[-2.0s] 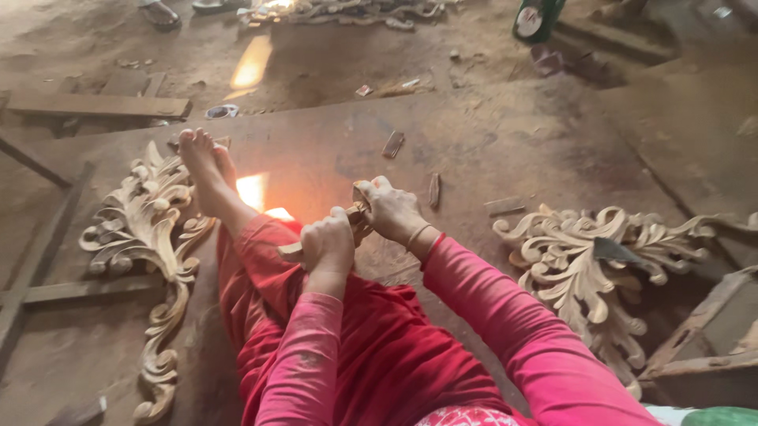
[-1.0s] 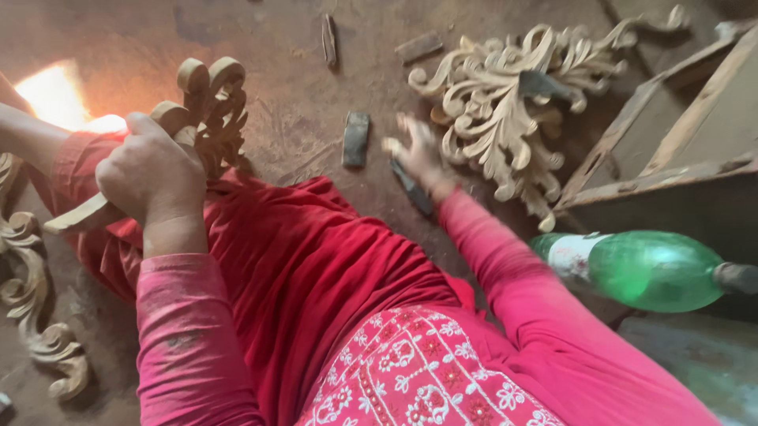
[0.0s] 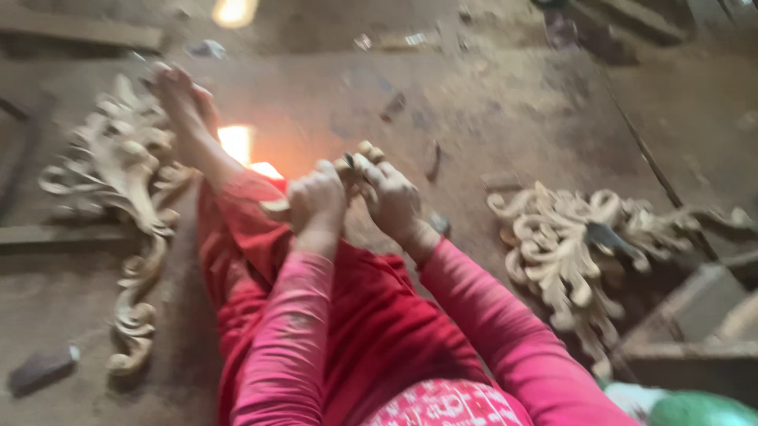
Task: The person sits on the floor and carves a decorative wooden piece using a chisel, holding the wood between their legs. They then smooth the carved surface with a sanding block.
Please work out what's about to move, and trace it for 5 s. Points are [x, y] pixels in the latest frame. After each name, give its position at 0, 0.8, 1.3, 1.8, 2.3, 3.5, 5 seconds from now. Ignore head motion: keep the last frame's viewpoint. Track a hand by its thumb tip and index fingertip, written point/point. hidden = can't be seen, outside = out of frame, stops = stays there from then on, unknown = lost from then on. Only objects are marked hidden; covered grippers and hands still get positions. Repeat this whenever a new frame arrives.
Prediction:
carved wooden scroll ornament: [349, 175] [352, 186] [351, 185] [347, 190] [347, 190] [336, 170] [328, 184]
dark folded sandpaper strip: [352, 162] hidden hidden hidden hidden [342, 154] [333, 175]
left hand: [335, 177]/[329, 181] [337, 177]/[329, 179] [335, 182]/[329, 184] [330, 181]/[323, 181] [328, 181]/[326, 181] [328, 171]/[318, 164] [324, 189]/[308, 180]
right hand: [365, 188]/[361, 162] [362, 191]/[352, 161] [347, 189]/[347, 164] [347, 186]/[344, 157] [355, 189]/[350, 168] [354, 178]/[348, 154] [337, 187]/[327, 168]

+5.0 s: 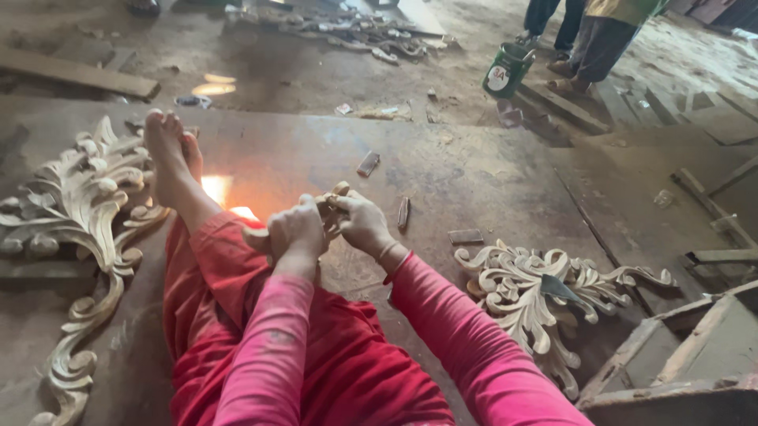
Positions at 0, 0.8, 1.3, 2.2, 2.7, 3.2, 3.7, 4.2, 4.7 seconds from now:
carved wooden scroll ornament: [327, 215] [318, 228] [330, 217] [346, 213] [350, 203] [349, 210] [337, 215] [330, 218] [328, 217]
dark folded sandpaper strip: [334, 207] [320, 212] [332, 215] [353, 197] [353, 200] [353, 203] [341, 206] [373, 200] [357, 199]
left hand: [322, 221]/[308, 211] [299, 228]/[295, 225] [321, 213]/[311, 215] [347, 201]/[341, 201] [351, 206]/[344, 202] [341, 210]/[335, 204] [330, 209]/[326, 207] [313, 198]/[308, 198] [309, 208]/[298, 200]
right hand: [337, 218]/[329, 201] [324, 232]/[317, 209] [333, 224]/[324, 203] [359, 209]/[359, 191] [358, 210]/[359, 199] [349, 209]/[350, 207] [344, 208]/[342, 194] [373, 211]/[371, 190] [360, 208]/[363, 179]

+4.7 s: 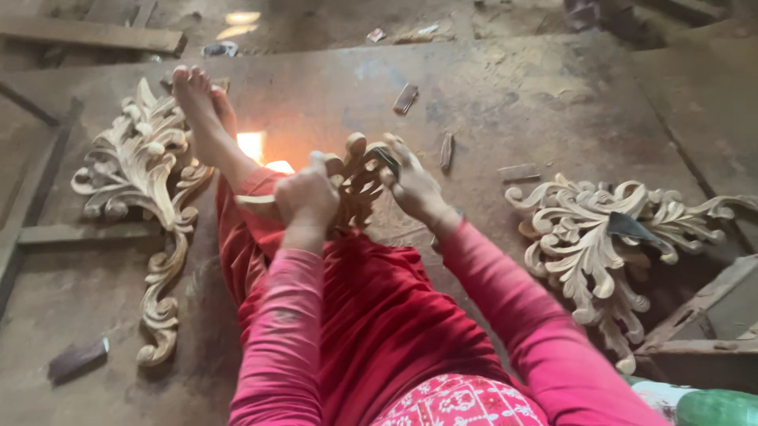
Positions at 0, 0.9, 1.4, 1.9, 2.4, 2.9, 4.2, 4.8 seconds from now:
carved wooden scroll ornament: [353, 183] [334, 190] [334, 182] [325, 185] [321, 190] [331, 180] [331, 185] [327, 192]
dark folded sandpaper strip: [384, 160] [334, 180] [324, 175] [348, 208] [347, 209] [336, 226] [359, 203] [346, 164]
left hand: [332, 175]/[321, 168] [330, 207]/[320, 193] [317, 216]/[316, 207] [309, 214]/[297, 199] [294, 194]/[284, 187] [308, 185]/[298, 179] [309, 195]/[296, 188] [316, 202]/[304, 195]
right hand: [387, 170]/[388, 137] [343, 196]/[330, 172] [333, 190]/[321, 178] [350, 216]/[349, 197] [346, 214]/[346, 199] [335, 226]/[336, 225] [357, 205]/[358, 193] [354, 167]/[344, 152]

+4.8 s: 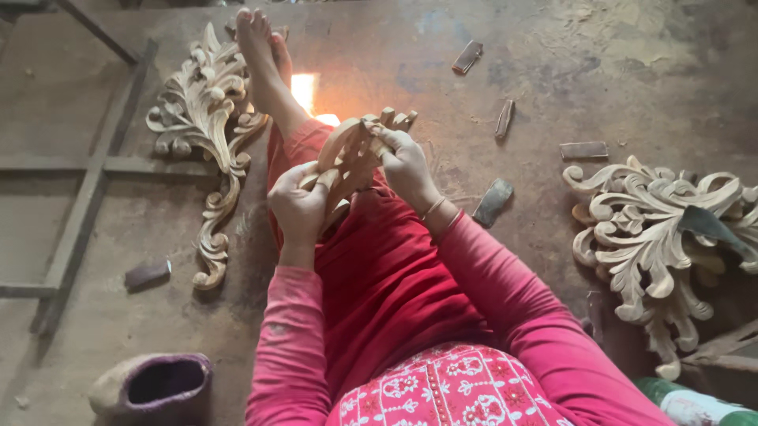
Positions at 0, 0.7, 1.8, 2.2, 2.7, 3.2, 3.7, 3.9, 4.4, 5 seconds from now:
carved wooden scroll ornament: [346, 160] [364, 174] [345, 171] [348, 166] [352, 161] [340, 169] [343, 166] [344, 164] [337, 161] [336, 162]
dark folded sandpaper strip: [371, 130] [348, 175] [363, 144] [365, 148] [369, 150] [378, 153] [388, 156] [375, 137] [372, 141] [369, 147]
left hand: [334, 170]/[322, 161] [351, 182]/[328, 161] [339, 188]/[314, 156] [341, 163]/[324, 161] [346, 160]/[331, 156] [333, 152]/[323, 143] [330, 154]/[321, 143] [330, 154]/[319, 144] [331, 150]/[321, 144] [342, 153]/[326, 144]
right hand: [379, 134]/[370, 117] [355, 182]/[345, 168] [372, 159]/[362, 144] [363, 163]/[353, 132] [367, 155]/[363, 127] [354, 213]/[347, 187] [382, 166]/[389, 150] [376, 144]/[383, 128] [364, 143]/[367, 139] [368, 145]/[371, 144]

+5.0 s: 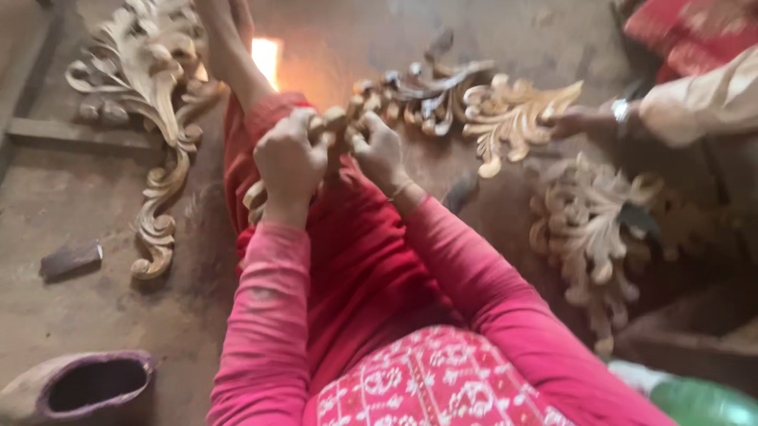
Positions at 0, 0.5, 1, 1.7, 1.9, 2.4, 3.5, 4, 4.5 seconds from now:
carved wooden scroll ornament: [329, 140] [332, 138] [341, 143] [343, 155] [357, 152] [367, 145] [360, 148] [361, 145] [353, 142]
dark folded sandpaper strip: [359, 127] [364, 122] [358, 120] [377, 158] [372, 129] [393, 164] [389, 107] [403, 113] [411, 112]
left hand: [335, 130]/[320, 119] [335, 132]/[320, 119] [338, 136]/[323, 122] [328, 142]/[317, 124] [340, 150]/[331, 130] [343, 152]/[336, 138] [350, 130]/[333, 132] [348, 131]/[331, 136] [342, 134]/[328, 128]
right hand: [359, 124]/[361, 124] [352, 125]/[356, 128] [365, 131]/[367, 124] [379, 160]/[383, 158] [374, 133]/[381, 120] [394, 170]/[398, 168] [402, 110]/[399, 103] [413, 112]/[412, 109] [415, 123]/[418, 113]

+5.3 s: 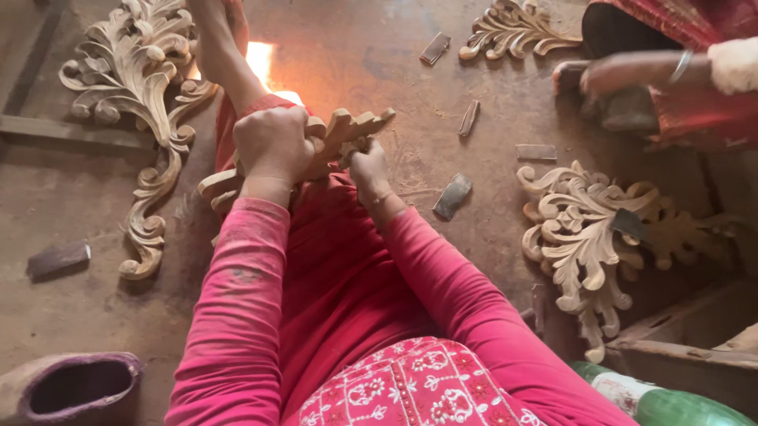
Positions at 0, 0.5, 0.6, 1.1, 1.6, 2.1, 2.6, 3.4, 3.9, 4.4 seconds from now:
carved wooden scroll ornament: [324, 144] [332, 181] [342, 171] [327, 156] [333, 165] [289, 198] [316, 153] [320, 152] [320, 154] [326, 148]
dark folded sandpaper strip: [353, 148] hidden hidden hidden [393, 186] [400, 175] [407, 163] [376, 163] [367, 166] [353, 167]
left hand: [314, 135]/[297, 128] [321, 91]/[306, 82] [314, 100]/[298, 91] [308, 128]/[296, 120] [293, 121]/[282, 114] [304, 118]/[293, 111] [308, 136]/[296, 126] [313, 136]/[299, 127] [308, 137]/[293, 131] [313, 133]/[305, 128]
right hand: [349, 152]/[348, 143] [354, 191]/[350, 185] [358, 175]/[358, 169] [345, 158]/[347, 159] [346, 187]/[348, 176] [323, 203]/[323, 196] [384, 163]/[386, 164] [359, 167]/[353, 158] [376, 172]/[371, 172] [358, 149]/[355, 156]

